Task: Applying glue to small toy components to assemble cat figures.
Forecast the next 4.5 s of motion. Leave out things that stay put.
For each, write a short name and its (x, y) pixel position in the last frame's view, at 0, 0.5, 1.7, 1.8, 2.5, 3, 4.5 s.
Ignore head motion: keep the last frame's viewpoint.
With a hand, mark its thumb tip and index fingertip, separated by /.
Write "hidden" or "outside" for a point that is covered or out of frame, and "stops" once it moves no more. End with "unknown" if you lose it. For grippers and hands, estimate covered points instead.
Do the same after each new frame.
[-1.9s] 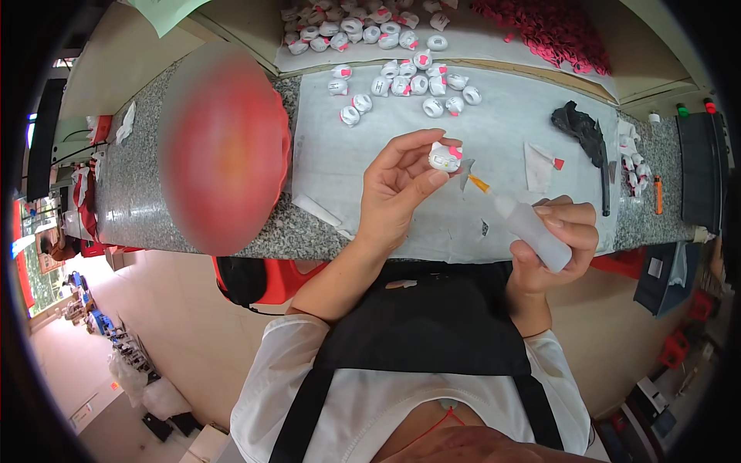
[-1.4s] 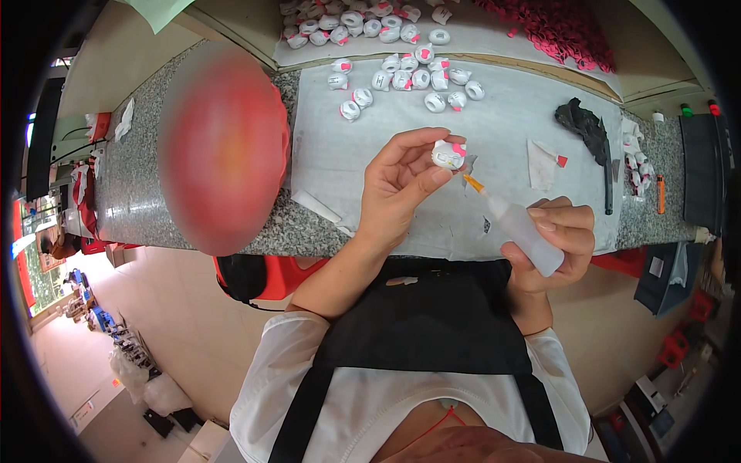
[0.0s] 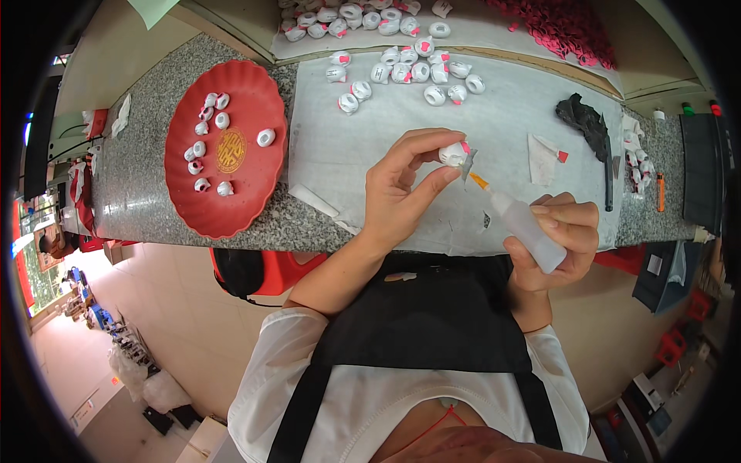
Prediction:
glue bottle with orange nozzle: (528, 231) (554, 66) (559, 165) (550, 170) (515, 178) (512, 180) (513, 188)
white toy cat head: (454, 153) (445, 139) (453, 139) (451, 142) (463, 162) (475, 177) (472, 183)
pink toy sunglasses: hidden hidden (509, 148) (498, 156) (462, 172) (474, 186) hidden
left hand: (455, 174)/(452, 137) (446, 161)/(435, 121) (447, 159)/(441, 120) (450, 160)/(443, 122) (459, 180)/(461, 146) (461, 193)/(470, 162) (464, 198)/(471, 171)
right hand: (498, 247)/(545, 220) (537, 68)/(542, 53) (521, 151)/(526, 146) (512, 159)/(518, 154) (479, 175)/(489, 155) (475, 193)/(473, 162) (477, 197)/(476, 166)

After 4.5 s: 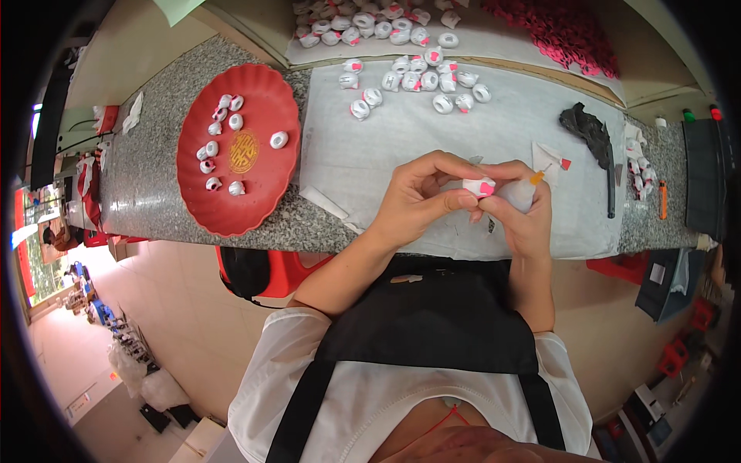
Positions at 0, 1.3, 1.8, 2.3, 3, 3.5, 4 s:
glue bottle with orange nozzle: (518, 194) (565, 181) (540, 227) (529, 235) (530, 235) (521, 234) (555, 211)
white toy cat head: (478, 188) hidden hidden hidden (247, 103) stops
white toy cat head: (359, 109) (449, 148) (457, 161) (460, 164) (463, 166) (462, 169) (453, 155)
left hand: (471, 203)/(478, 177) (449, 162)/(454, 134) (461, 178)/(456, 138) (462, 183)/(461, 144) (465, 185)/(465, 147) (467, 187)/(471, 152) (458, 175)/(453, 136)
right hand: (483, 203)/(482, 173) (563, 195)/(568, 167) (513, 240)/(562, 215) (500, 254)/(544, 225) (496, 246)/(546, 227) (494, 248)/(540, 224) (528, 219)/(569, 199)

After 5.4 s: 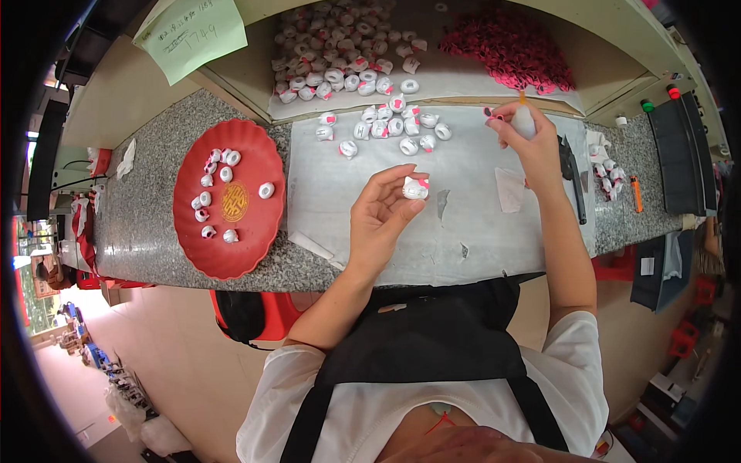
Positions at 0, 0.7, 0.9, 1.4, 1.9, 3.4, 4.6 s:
glue bottle with orange nozzle: (523, 120) (480, 202) (482, 202) (475, 206) (481, 208) (489, 194) (513, 224)
white toy cat head: (416, 188) (433, 198) (434, 202) (439, 204) (443, 208) hidden hidden
white toy cat head: (348, 148) (348, 148) (348, 148) (348, 148) (348, 148) (348, 148) (416, 189)
pink toy sunglasses: (490, 113) (438, 206) (438, 208) (450, 207) (455, 208) hidden hidden
pink toy sunglasses: hidden hidden hidden hidden hidden (473, 188) (460, 179)
left hand: (423, 203)/(412, 169) (431, 212)/(435, 183) (435, 214)/(438, 190) (431, 216)/(433, 191) (434, 219)/(439, 198) (315, 170)/(304, 148) (418, 204)/(415, 174)
right hand: (495, 124)/(498, 118) (449, 210)/(452, 200) (449, 209)/(458, 202) (438, 218)/(443, 189) (444, 219)/(449, 196) (464, 200)/(461, 175) (495, 239)/(529, 208)

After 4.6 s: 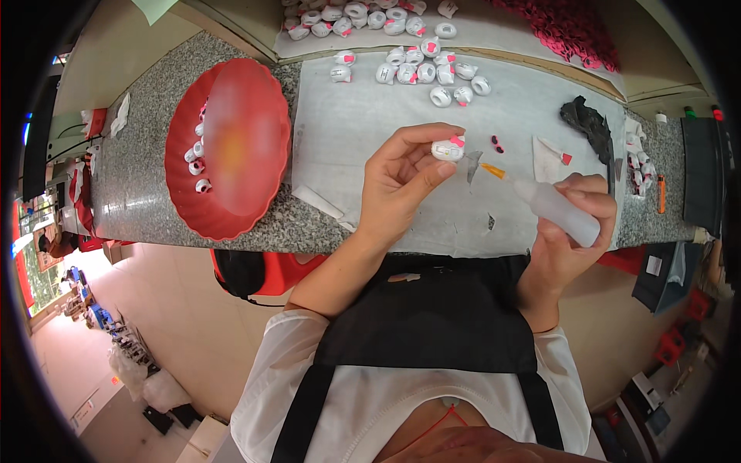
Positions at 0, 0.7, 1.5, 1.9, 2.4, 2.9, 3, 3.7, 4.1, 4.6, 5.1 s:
glue bottle with orange nozzle: (558, 210) (532, 224) (531, 228) (530, 227) (530, 228) (523, 149) (505, 154) (522, 172) (518, 173) (512, 174) (513, 190)
white toy cat head: (448, 149) (452, 152) (454, 154) (455, 157) (454, 157) (417, 126) (417, 136) (454, 142) (462, 158) (465, 167) (472, 187)
pink toy sunglasses: (497, 144) (497, 144) (497, 144) (497, 144) (497, 144) (497, 144) (494, 146) (475, 172) (471, 170) (470, 180) (477, 186)
left hand: (450, 167)/(448, 131) (457, 173)/(449, 128) (457, 176)/(452, 129) (458, 179)/(456, 136) (456, 176)/(458, 138) (428, 146)/(410, 106) (424, 154)/(409, 115) (454, 163)/(457, 126) (460, 174)/(463, 140) (460, 184)/(464, 151) (462, 197)/(470, 171)
right hand: (537, 223)/(577, 194) (497, 239)/(548, 215) (497, 242)/(549, 218) (496, 243)/(546, 217) (505, 237)/(548, 212) (511, 149)/(523, 134) (500, 154)/(510, 145) (484, 171)/(487, 164) (479, 169)/(487, 164) (476, 180)/(478, 149) (472, 200)/(478, 168)

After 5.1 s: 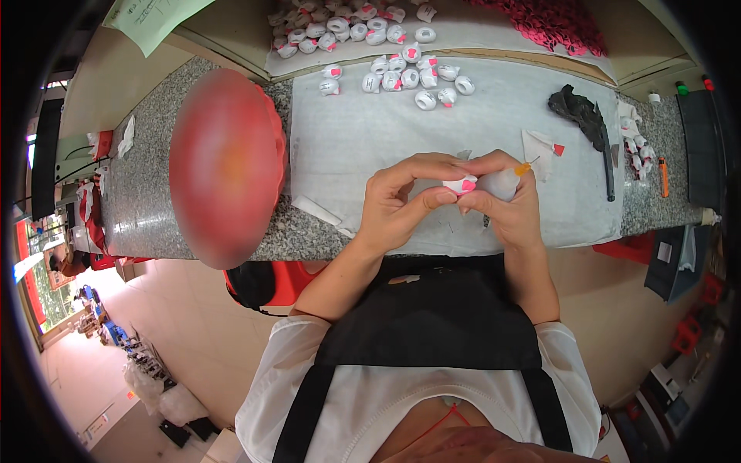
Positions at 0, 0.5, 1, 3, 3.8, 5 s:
glue bottle with orange nozzle: (500, 184) (505, 185) (506, 183) (546, 176) (504, 178) (488, 183)
white toy cat head: (460, 185) (463, 178) (464, 180) (442, 155) (457, 167) (460, 171)
pink toy sunglasses: (458, 182) (465, 187) hidden (445, 165) (456, 179) (461, 172)
left hand: (450, 195)/(456, 169) (453, 193)/(459, 166) (452, 195)/(458, 169) (438, 167)/(440, 140) (447, 179)/(451, 153) (457, 183)/(456, 154)
right hand: (461, 197)/(464, 166) (467, 194)/(464, 163) (470, 193)/(465, 165) (518, 162)/(524, 146) (469, 180)/(462, 154) (481, 167)/(465, 158)

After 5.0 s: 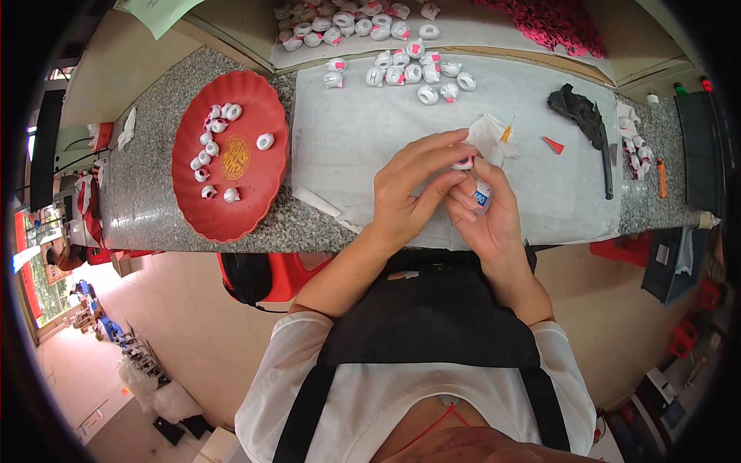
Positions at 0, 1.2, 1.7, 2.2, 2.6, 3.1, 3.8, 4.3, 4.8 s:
glue bottle with orange nozzle: (489, 176) (499, 167) (535, 157) (533, 138) stops
white toy cat head: (462, 163) (446, 165) (459, 174) (452, 164) (443, 159) (454, 158) (459, 169) (457, 168) (451, 162)
pink toy sunglasses: (463, 161) hidden (462, 171) (456, 165) (445, 162) (458, 159) (466, 167) (464, 167) (455, 162)
folded white tissue: (490, 135) (454, 163) (500, 149) (490, 149) stops
small red pointed scraper: (553, 145) (553, 145) (553, 145) (553, 145) (553, 145) (553, 145) (469, 176) (472, 173) (524, 171)
left hand: (458, 174)/(458, 146) (461, 179)/(446, 154) (467, 192)/(454, 162) (458, 180)/(453, 157) (450, 174)/(457, 155) (459, 173)/(463, 144) (460, 177)/(462, 154) (459, 176)/(462, 155) (458, 177)/(456, 154)
right hand: (482, 160)/(467, 150) (465, 173)/(470, 163) (512, 153)/(521, 147) (521, 141)/(522, 119) (527, 147)/(538, 121) (571, 157)/(575, 150) (485, 178)/(487, 169) (484, 177)/(486, 169) (537, 180)/(540, 172)

